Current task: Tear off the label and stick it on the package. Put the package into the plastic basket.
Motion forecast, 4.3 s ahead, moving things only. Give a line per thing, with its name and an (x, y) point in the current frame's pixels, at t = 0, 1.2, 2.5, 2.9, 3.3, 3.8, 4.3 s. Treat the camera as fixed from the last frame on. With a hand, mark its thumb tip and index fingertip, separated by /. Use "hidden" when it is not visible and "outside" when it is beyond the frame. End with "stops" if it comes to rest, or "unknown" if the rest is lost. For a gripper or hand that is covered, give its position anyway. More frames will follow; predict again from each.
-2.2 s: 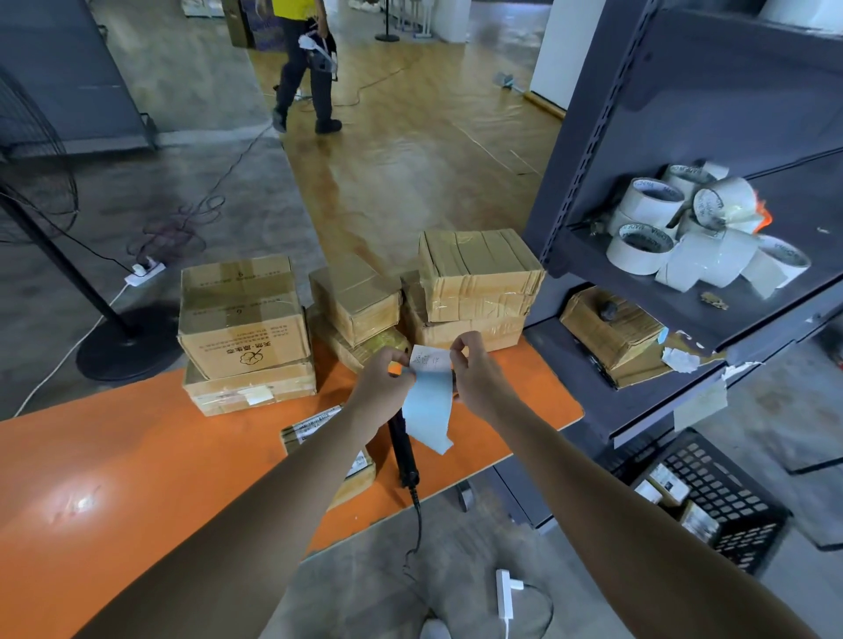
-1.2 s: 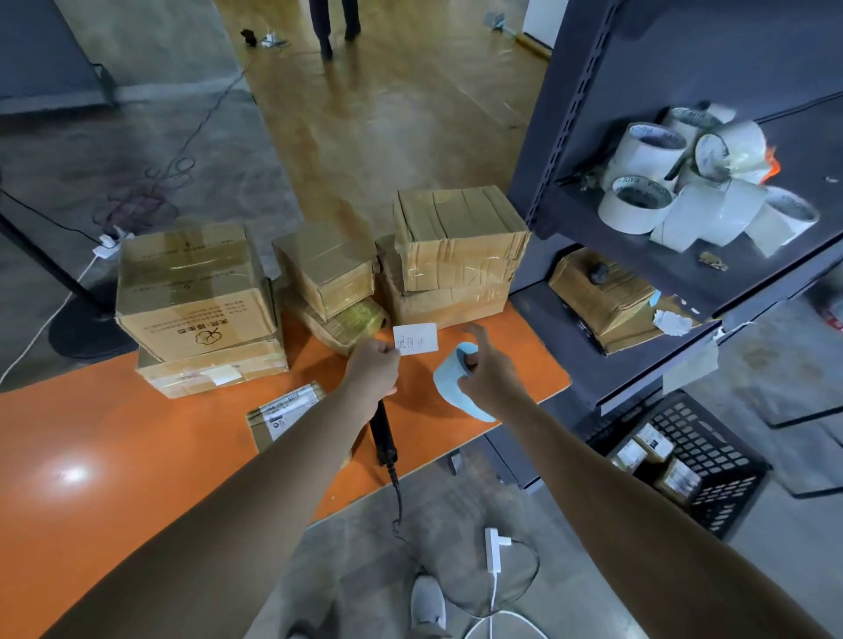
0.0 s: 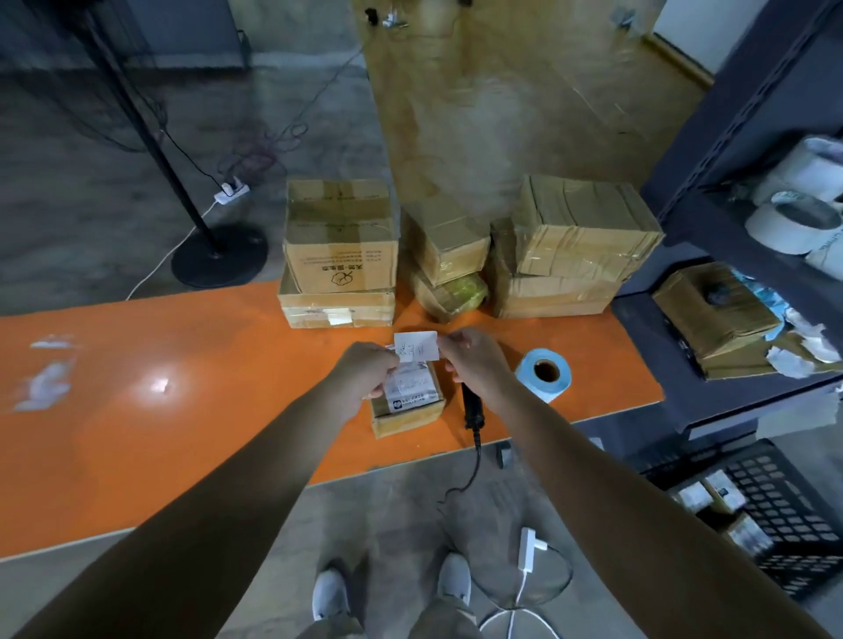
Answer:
small white label: (416, 347) (392, 396) (412, 376) (557, 493) outside outside outside
small flat cardboard package: (406, 398) (406, 398) (427, 358) (586, 489) outside outside outside
left hand: (391, 366)/(396, 367) (377, 396)/(371, 414) (379, 345)/(394, 366) (522, 436)/(526, 481) outside outside outside
right hand: (438, 335)/(439, 344) (414, 380)/(419, 387) (453, 345)/(469, 339) (643, 496)/(661, 500) outside outside outside

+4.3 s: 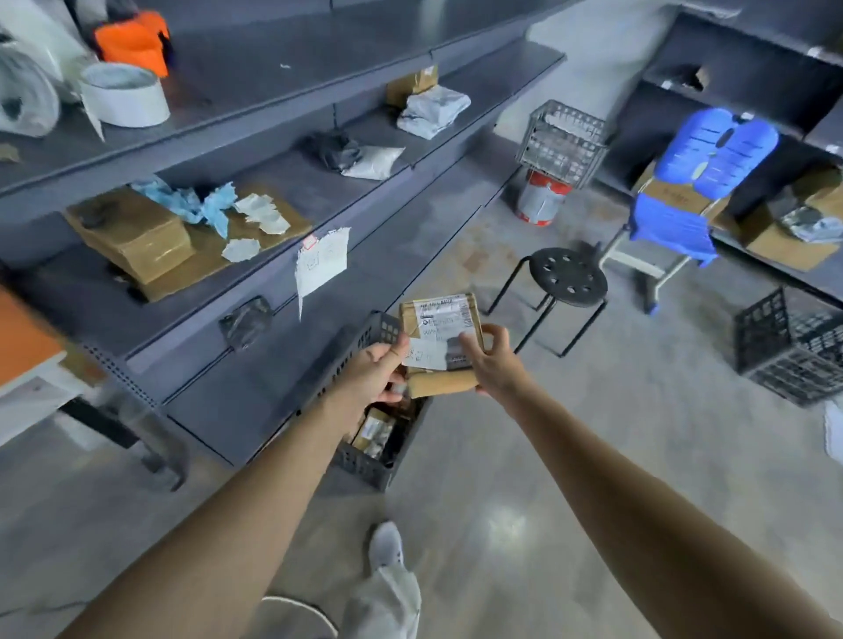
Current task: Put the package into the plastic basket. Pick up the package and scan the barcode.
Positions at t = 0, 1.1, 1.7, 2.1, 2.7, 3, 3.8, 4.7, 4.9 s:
small white label: (425, 353) (368, 386) (347, 418) hidden hidden hidden hidden hidden hidden
small flat cardboard package: (441, 344) (369, 375) (343, 410) (347, 412) (347, 412) (347, 412) hidden hidden hidden
left hand: (408, 335)/(414, 353) (348, 376)/(357, 384) (349, 403)/(337, 420) (356, 371)/(336, 393) (384, 338)/(309, 362) (340, 462)/(213, 535) unknown
right hand: (459, 332)/(474, 332) (369, 369)/(375, 363) (347, 404)/(349, 402) (359, 370)/(356, 359) (355, 311)/(324, 291) (292, 414)/(242, 379) unknown

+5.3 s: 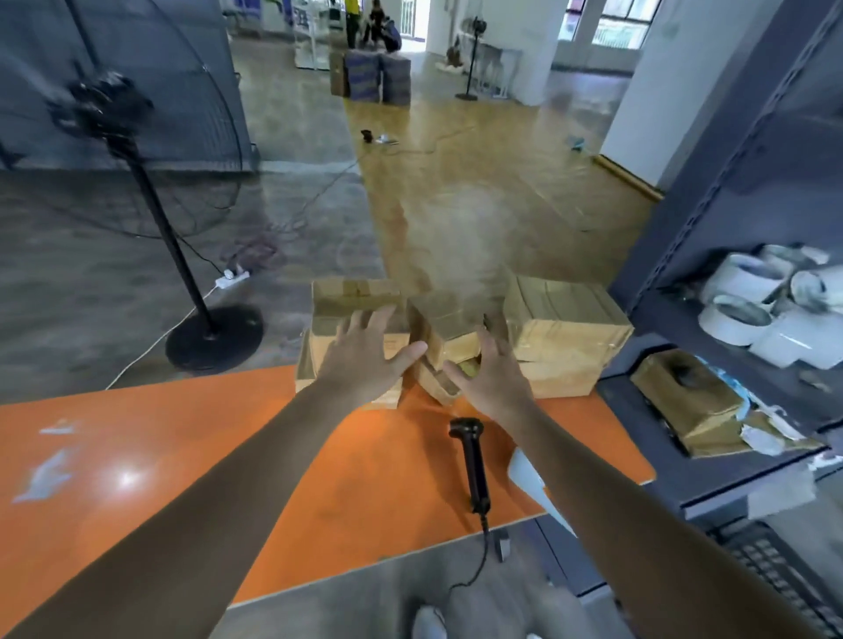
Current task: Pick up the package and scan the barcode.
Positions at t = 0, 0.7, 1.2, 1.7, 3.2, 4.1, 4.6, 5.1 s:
brown cardboard box with shipping label: (452, 327) (441, 323) (451, 300) (487, 351) (439, 427) (425, 463) stops
black barcode scanner: (472, 461) (472, 461) (472, 461) (472, 461) (472, 461) (472, 459) (479, 433) (461, 430)
left hand: (420, 339)/(388, 301) (426, 319)/(403, 291) (414, 315)/(397, 281) (466, 345)/(451, 299) (415, 411)/(399, 439) (409, 472)/(400, 502) (410, 468)/(398, 492) (407, 462)/(398, 485)
right hand: (444, 359)/(481, 322) (430, 341)/(455, 315) (443, 319)/(474, 291) (496, 368)/(514, 339) (462, 401)/(466, 405) (471, 451)/(483, 443) (463, 430)/(468, 439) (443, 425)/(457, 439)

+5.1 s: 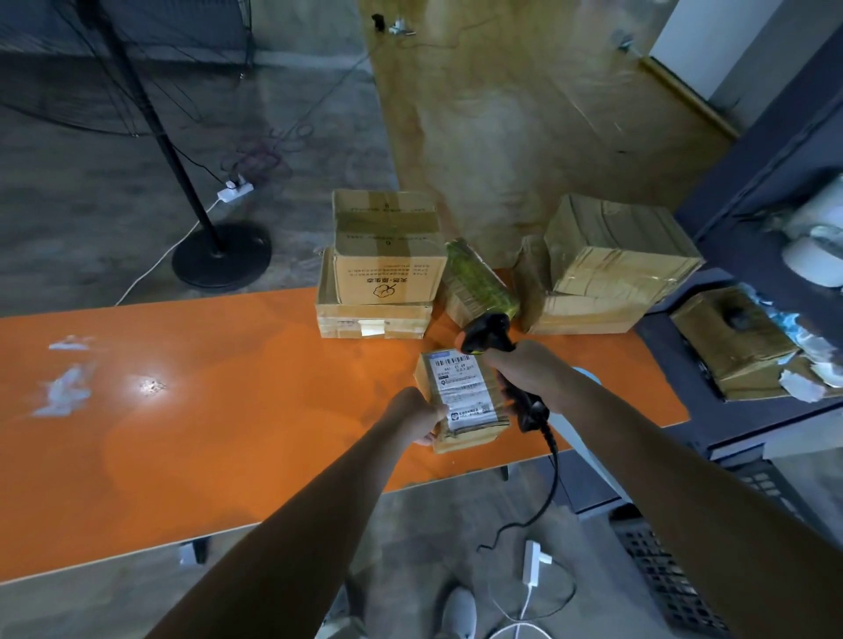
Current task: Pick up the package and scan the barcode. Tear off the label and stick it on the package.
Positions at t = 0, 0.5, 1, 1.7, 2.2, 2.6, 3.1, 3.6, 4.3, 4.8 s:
blue-backed label roll: (582, 382) (582, 382) (582, 382) (582, 382) (582, 382) (585, 387) (587, 385) (589, 356) (574, 350) (577, 353)
black barcode scanner: (508, 369) (509, 375) (516, 374) (563, 381) (587, 382) (638, 429) stops
left hand: (442, 397)/(430, 419) (445, 396)/(430, 417) (449, 397)/(432, 406) (479, 375)/(455, 366) (503, 382)/(475, 365) (528, 389)/(496, 365) (560, 384)/(527, 366) (582, 369)/(554, 323) (566, 373)/(568, 321) (573, 370)/(570, 316)
right hand: (484, 361)/(500, 377) (488, 366)/(495, 383) (490, 367)/(498, 383) (510, 387)/(523, 397) (528, 373)/(534, 378) (541, 388)/(565, 360) (584, 387)/(589, 350) (593, 382)/(608, 329) (598, 341)/(597, 338) (604, 342)/(607, 345)

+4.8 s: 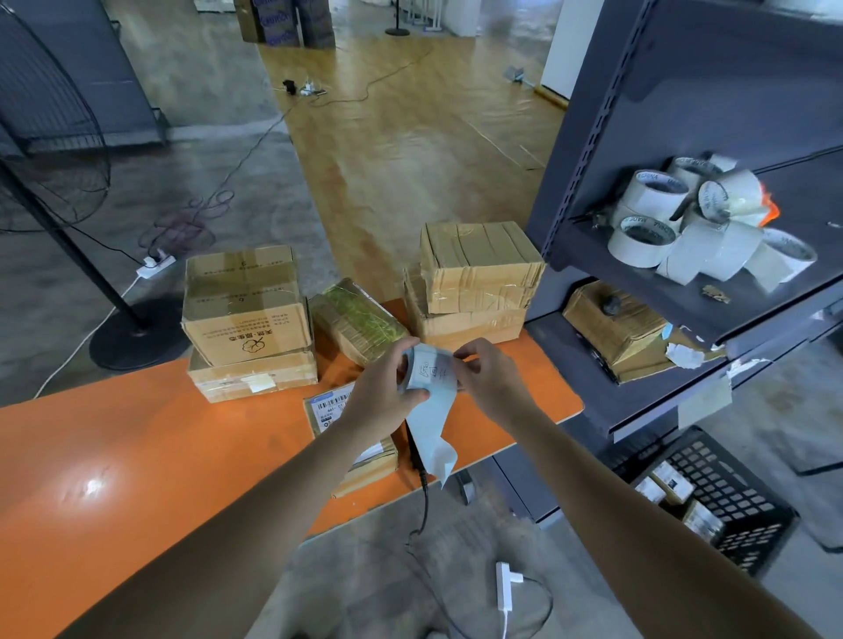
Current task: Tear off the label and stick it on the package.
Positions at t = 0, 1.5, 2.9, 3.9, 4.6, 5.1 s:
blue-backed label roll: (429, 372) (437, 392) (473, 406) stops
small white label: (431, 370) (435, 361) (374, 384) (348, 447) (350, 448) (357, 432)
left hand: (426, 389)/(417, 338) (411, 366)/(411, 367) (352, 401)/(361, 399) (325, 467)/(333, 475) (332, 440)/(318, 468) (336, 439)/(330, 462)
right hand: (449, 356)/(455, 358) (443, 397)/(468, 341) (410, 374)/(406, 385) (368, 429)/(371, 441) (369, 431)/(374, 438) (375, 411)/(384, 421)

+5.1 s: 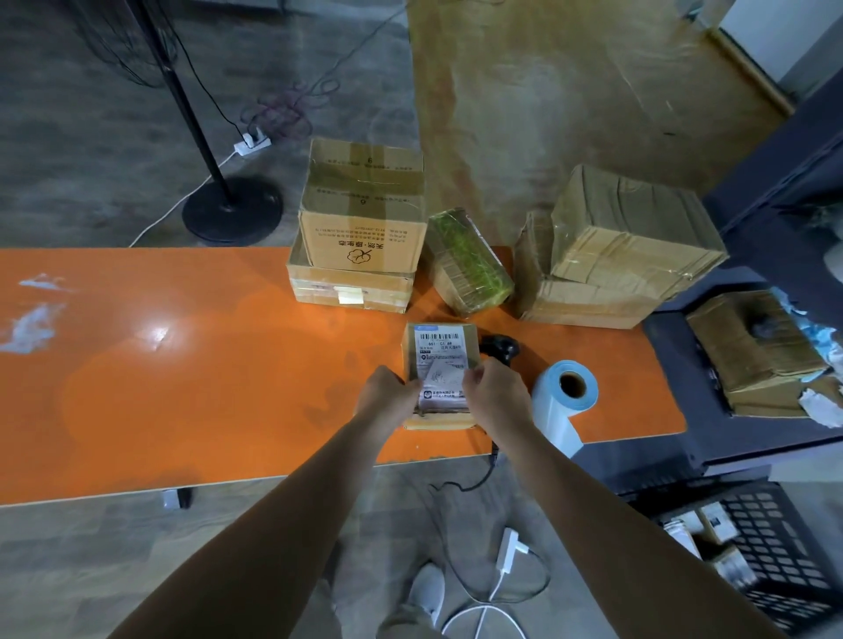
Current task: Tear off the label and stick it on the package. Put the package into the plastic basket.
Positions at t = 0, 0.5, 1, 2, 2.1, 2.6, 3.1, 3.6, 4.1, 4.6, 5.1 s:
brown cardboard box with shipping label: (441, 374) (441, 374) (441, 374) (450, 375) (452, 375) (464, 362) (622, 487) outside hidden outside outside
small white label: (444, 379) (452, 376) (447, 393) (449, 394) (449, 394) (461, 377) (607, 489) outside outside outside outside
left hand: (420, 379)/(408, 401) (418, 379)/(409, 381) (433, 372)/(414, 395) (435, 377)/(417, 385) (435, 392)/(416, 387) (441, 394)/(423, 377) (568, 506)/(549, 454) outside outside outside outside
right hand: (470, 365)/(475, 377) (485, 359)/(482, 377) (471, 372)/(472, 381) (468, 375)/(489, 370) (468, 382)/(488, 373) (481, 382)/(501, 353) (647, 518)/(694, 481) outside unknown

